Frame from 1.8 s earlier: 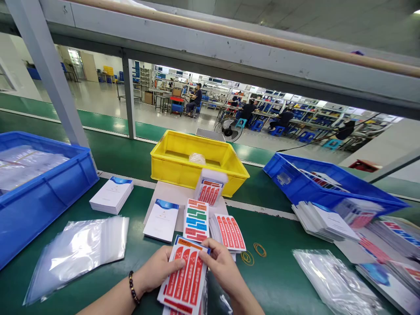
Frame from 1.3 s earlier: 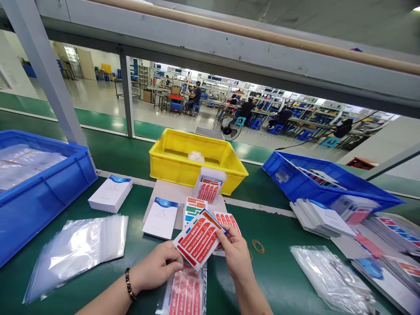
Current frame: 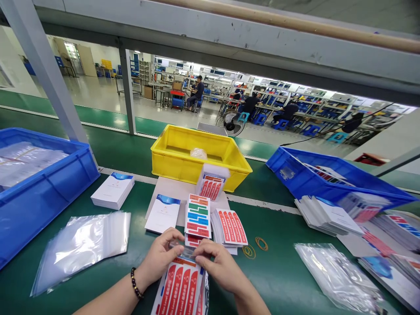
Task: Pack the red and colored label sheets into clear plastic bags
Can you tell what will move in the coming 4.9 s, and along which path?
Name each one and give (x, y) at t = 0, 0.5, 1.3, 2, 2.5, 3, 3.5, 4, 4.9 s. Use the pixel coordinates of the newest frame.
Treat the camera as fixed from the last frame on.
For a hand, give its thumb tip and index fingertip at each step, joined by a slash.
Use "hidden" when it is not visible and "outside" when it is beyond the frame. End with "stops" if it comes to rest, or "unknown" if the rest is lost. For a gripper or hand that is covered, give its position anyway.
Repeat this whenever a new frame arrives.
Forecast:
clear plastic bag: hidden hidden hidden (91, 242) (92, 243) (171, 272) (171, 258) (184, 264) (183, 277)
left hand: (185, 248)/(185, 243) (186, 251)/(182, 255) (181, 245)/(183, 238) (103, 235)/(91, 250) (109, 247)/(101, 258) (189, 248)/(180, 258) (189, 251)/(181, 258) (181, 249)/(173, 256) (180, 269)/(177, 277)
right hand: (196, 259)/(192, 260) (197, 250)/(198, 257) (200, 245)/(201, 251) (203, 243)/(204, 248) (195, 250)/(194, 259) (189, 257)/(180, 239) (187, 254)/(189, 265) (186, 256)/(188, 250) (189, 242)/(181, 244)

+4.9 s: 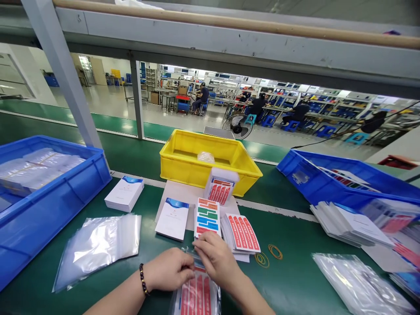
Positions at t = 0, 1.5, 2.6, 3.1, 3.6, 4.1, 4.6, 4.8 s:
clear plastic bag: (195, 282) (195, 285) (220, 292) (221, 297) (223, 289) (220, 288) (189, 300) (186, 303)
white and blue instruction leaflet: (173, 218) (173, 217) (197, 274) (196, 269) (196, 271) (196, 264) (192, 258) (193, 261)
multicolored label sheet: (208, 217) (208, 217) (208, 221) (194, 266) (194, 269) (194, 262) (189, 259) (192, 261)
red label sheet: (243, 233) (243, 233) (243, 233) (243, 233) (239, 226) (242, 230) (194, 256) (194, 263)
left hand: (191, 273)/(189, 281) (202, 289)/(195, 293) (196, 260)/(206, 266) (194, 242)/(203, 248) (197, 246)/(202, 251) (194, 239)/(201, 248) (187, 230)/(201, 243) (196, 249)/(203, 246)
right hand: (200, 246)/(192, 248) (182, 230)/(181, 234) (217, 236)/(214, 233) (217, 274)/(209, 266) (235, 232)/(243, 241) (249, 234)/(243, 230) (194, 277)/(186, 274) (197, 296)/(190, 270)

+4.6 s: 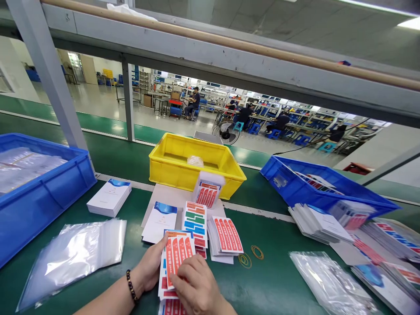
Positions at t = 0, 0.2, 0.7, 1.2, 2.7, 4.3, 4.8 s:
clear plastic bag: (172, 306) (169, 309) (183, 297) (183, 300) (182, 292) hidden (176, 275)
white and blue instruction leaflet: (177, 262) (178, 265) (199, 245) (198, 250) (182, 296) hidden hidden
multicolored label sheet: (175, 263) (177, 265) (198, 245) (198, 249) (182, 296) hidden hidden
red label sheet: (179, 260) (178, 268) (196, 247) (195, 253) (182, 299) hidden hidden
left hand: (173, 234)/(186, 246) (181, 253)/(188, 250) (183, 275)/(184, 276) (183, 270)/(177, 277) (184, 259)/(177, 261) (179, 261)/(180, 250) (104, 244)/(104, 256)
right hand: (178, 282)/(170, 279) (179, 301)/(174, 275) (211, 236)/(210, 229) (209, 237)/(208, 232) (190, 260)/(194, 266) unknown

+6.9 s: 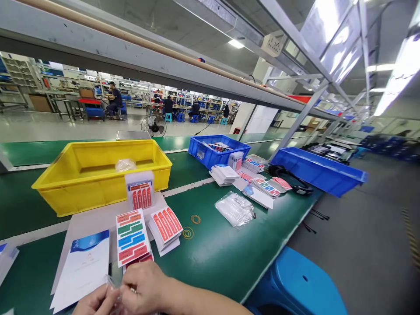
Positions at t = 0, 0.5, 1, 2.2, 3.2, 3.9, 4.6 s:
clear plastic bag: (114, 296) (114, 284) (109, 299) outside outside outside outside
white and blue instruction leaflet: (84, 270) (84, 270) (84, 270) (84, 270) (87, 269) (100, 257) (91, 269)
right hand: (123, 297)/(129, 295) (119, 300)/(131, 303) (113, 314)/(115, 299) (90, 307)/(87, 283) (97, 282)/(102, 282) (132, 247)/(119, 245) (99, 302)/(99, 293)

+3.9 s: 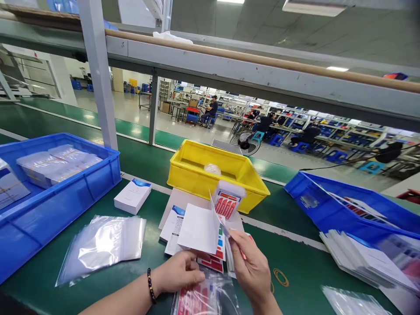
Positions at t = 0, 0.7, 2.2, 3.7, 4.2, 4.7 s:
clear plastic bag: (209, 295) (202, 294) (198, 303) (219, 305) (224, 310) (222, 308)
white and blue instruction leaflet: (201, 227) (180, 228) (194, 272) (196, 271) (198, 276) (198, 270)
multicolored label sheet: (219, 241) (219, 241) (200, 254) (194, 269) (195, 273) (194, 268)
left hand: (207, 276)/(209, 260) outside (195, 235)/(207, 249) (202, 248)/(203, 253) (204, 251)/(205, 257) (201, 246)/(203, 252)
right hand: (233, 242)/(224, 232) (183, 255)/(183, 249) (215, 276)/(205, 271) (250, 258)/(247, 266) (241, 265)/(249, 261) (260, 256)/(248, 248)

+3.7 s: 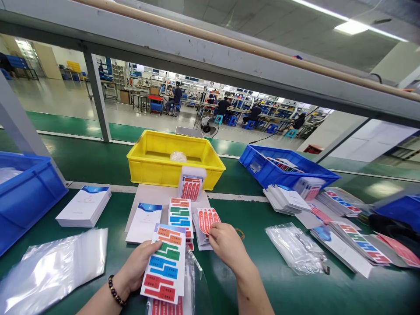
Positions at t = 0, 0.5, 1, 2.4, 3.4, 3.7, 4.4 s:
clear plastic bag: (187, 287) (191, 291) (189, 290) (182, 302) (172, 297) (172, 301) (165, 295)
white and blue instruction leaflet: (165, 264) (167, 268) (167, 263) (171, 268) (189, 240) (186, 246) (165, 297)
multicolored label sheet: (164, 262) (165, 266) (164, 262) (171, 269) (189, 241) (186, 247) (165, 297)
red label sheet: (209, 220) (209, 224) (209, 225) (170, 273) (186, 243) (183, 248) (162, 302)
left hand: (167, 241)/(171, 244) (169, 243)/(172, 247) (166, 240)/(170, 243) (173, 260)/(179, 260) (171, 265)/(170, 272) (172, 263)/(171, 270) (170, 252)/(168, 257)
right hand: (213, 231)/(211, 239) (206, 240)/(212, 235) (218, 228)/(209, 224) (189, 243)/(192, 248) (201, 227)/(202, 223) (196, 230)/(197, 222) (180, 267)/(175, 266)

